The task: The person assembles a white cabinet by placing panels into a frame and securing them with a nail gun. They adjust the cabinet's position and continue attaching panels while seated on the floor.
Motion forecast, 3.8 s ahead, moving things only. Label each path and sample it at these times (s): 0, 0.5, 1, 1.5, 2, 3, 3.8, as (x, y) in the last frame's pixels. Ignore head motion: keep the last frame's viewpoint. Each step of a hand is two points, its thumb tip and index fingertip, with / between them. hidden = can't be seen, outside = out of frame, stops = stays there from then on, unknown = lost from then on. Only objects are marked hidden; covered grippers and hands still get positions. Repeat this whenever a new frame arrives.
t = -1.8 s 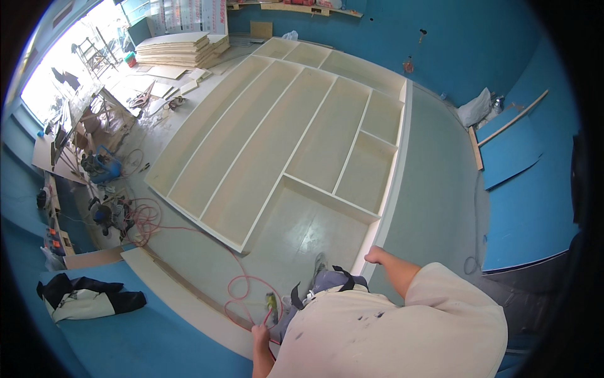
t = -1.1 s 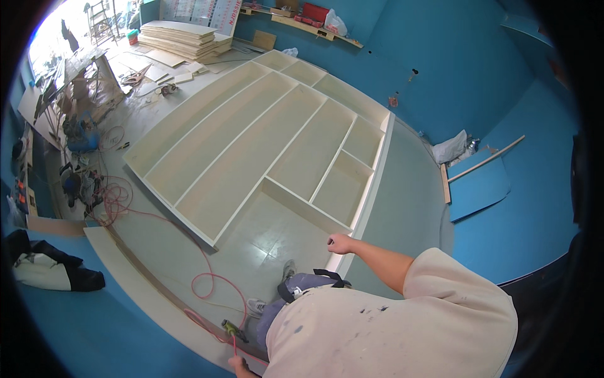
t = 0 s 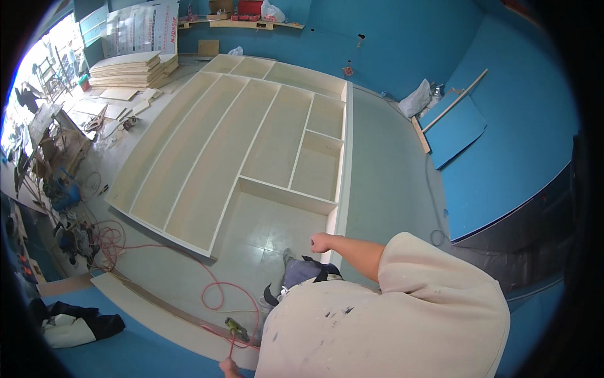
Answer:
green nail gun: (236, 329) (235, 321) (238, 315) hidden hidden (212, 308) hidden
red air hose: (210, 276) (211, 274) (211, 267) (118, 249) stops
left hand: (229, 355)/(232, 356) (246, 347)/(250, 349) (248, 334)/(251, 337) (236, 278)/(234, 281) (229, 267)/(229, 272) (226, 292)/(231, 294) (159, 306)/(163, 306)
right hand: (313, 250)/(316, 248) (313, 249)/(316, 248) (308, 238)/(311, 239) (307, 212)/(309, 214) (308, 200)/(309, 203) (216, 170)/(219, 172) (156, 204)/(160, 205)

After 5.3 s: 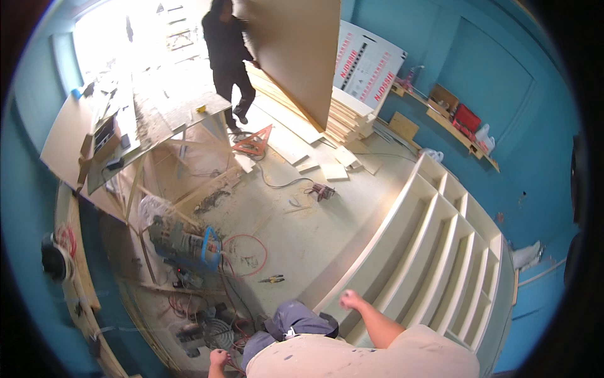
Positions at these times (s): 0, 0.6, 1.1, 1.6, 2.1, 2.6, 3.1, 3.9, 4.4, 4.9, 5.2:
yellow tape measure: (201, 110) (201, 110) (201, 110) (201, 110) (201, 110) (201, 110) (201, 110) (213, 122) (244, 128) (259, 130) (259, 131)
wooden pencil: hidden (193, 118) (193, 118) (193, 118) (193, 118) (208, 127) (223, 137) (250, 193) hidden hidden hidden
left hand: (225, 353)/(227, 354) (211, 254)/(212, 258) (217, 162)/(219, 164) (203, 129)/(203, 131) (191, 125)/(191, 124) (186, 123)/(186, 121) (209, 118)/(212, 117) (218, 119)/(216, 123) (251, 123)/(251, 132) (264, 132)/(266, 140) (260, 131)/(265, 139)
right hand: (338, 301)/(337, 301) (314, 254)/(314, 256) (293, 194)/(295, 198) (256, 152)/(258, 155) (244, 152)/(247, 156) (206, 119)/(208, 121) (220, 129)/(225, 128) (242, 194)/(239, 199) (253, 211)/(246, 214) (217, 216)/(214, 218) (231, 201)/(227, 204)

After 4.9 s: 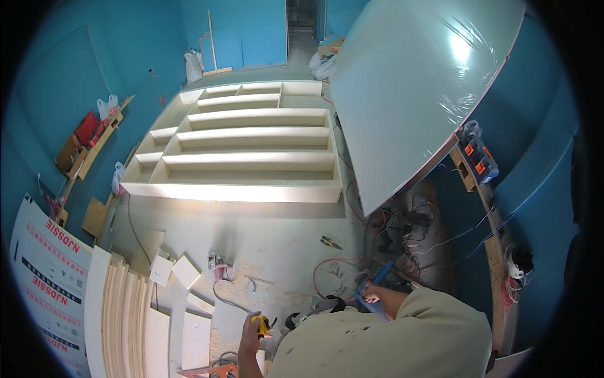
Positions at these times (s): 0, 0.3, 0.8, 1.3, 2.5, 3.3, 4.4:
yellow tape measure: (261, 326) (258, 330) (265, 312) (296, 250) (355, 141) (371, 117) (359, 102)
wooden pencil: hidden hidden hidden hidden (360, 154) (392, 119) (344, 102)
left hand: (257, 320)/(260, 313) (257, 328)/(257, 318) (264, 308)/(268, 304) (292, 249)/(296, 247) (360, 143)/(357, 148) (376, 114)/(373, 119) (358, 110)/(357, 112)
right hand: (358, 294)/(361, 295) (344, 287)/(348, 289) (361, 295)/(364, 299) (338, 253)/(338, 258) (360, 139)/(358, 141) (387, 112)/(385, 113) (350, 97)/(348, 99)

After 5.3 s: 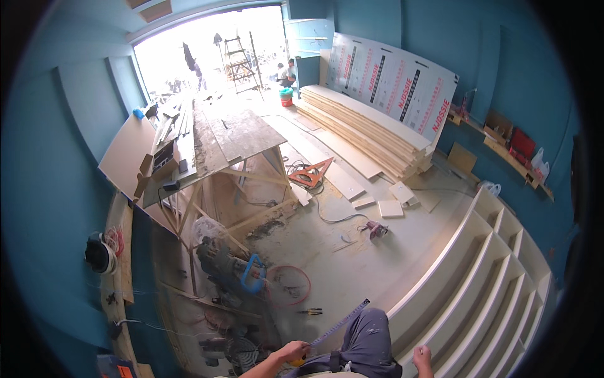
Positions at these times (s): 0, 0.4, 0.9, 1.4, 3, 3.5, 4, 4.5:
yellow tape measure: (296, 359) (308, 323) (341, 267) (357, 228) (395, 216) (407, 198) (417, 184) (424, 190)
small white square board: (391, 209) (391, 209) (391, 209) (391, 209) (402, 197) (457, 237) (426, 269) (460, 282)
left hand: (309, 348)/(308, 352) (313, 316)/(313, 320) (341, 262)/(341, 263) (357, 220)/(358, 226) (388, 218)/(393, 218) (344, 199)/(340, 200) (423, 184)/(420, 187) (425, 197)/(423, 196)
right hand: (416, 349)/(416, 351) (407, 334)/(406, 337) (426, 230)/(426, 237) (447, 223)/(446, 226) (409, 193)/(413, 194) (454, 234)/(454, 240) (427, 262)/(424, 269) (457, 267)/(451, 274)

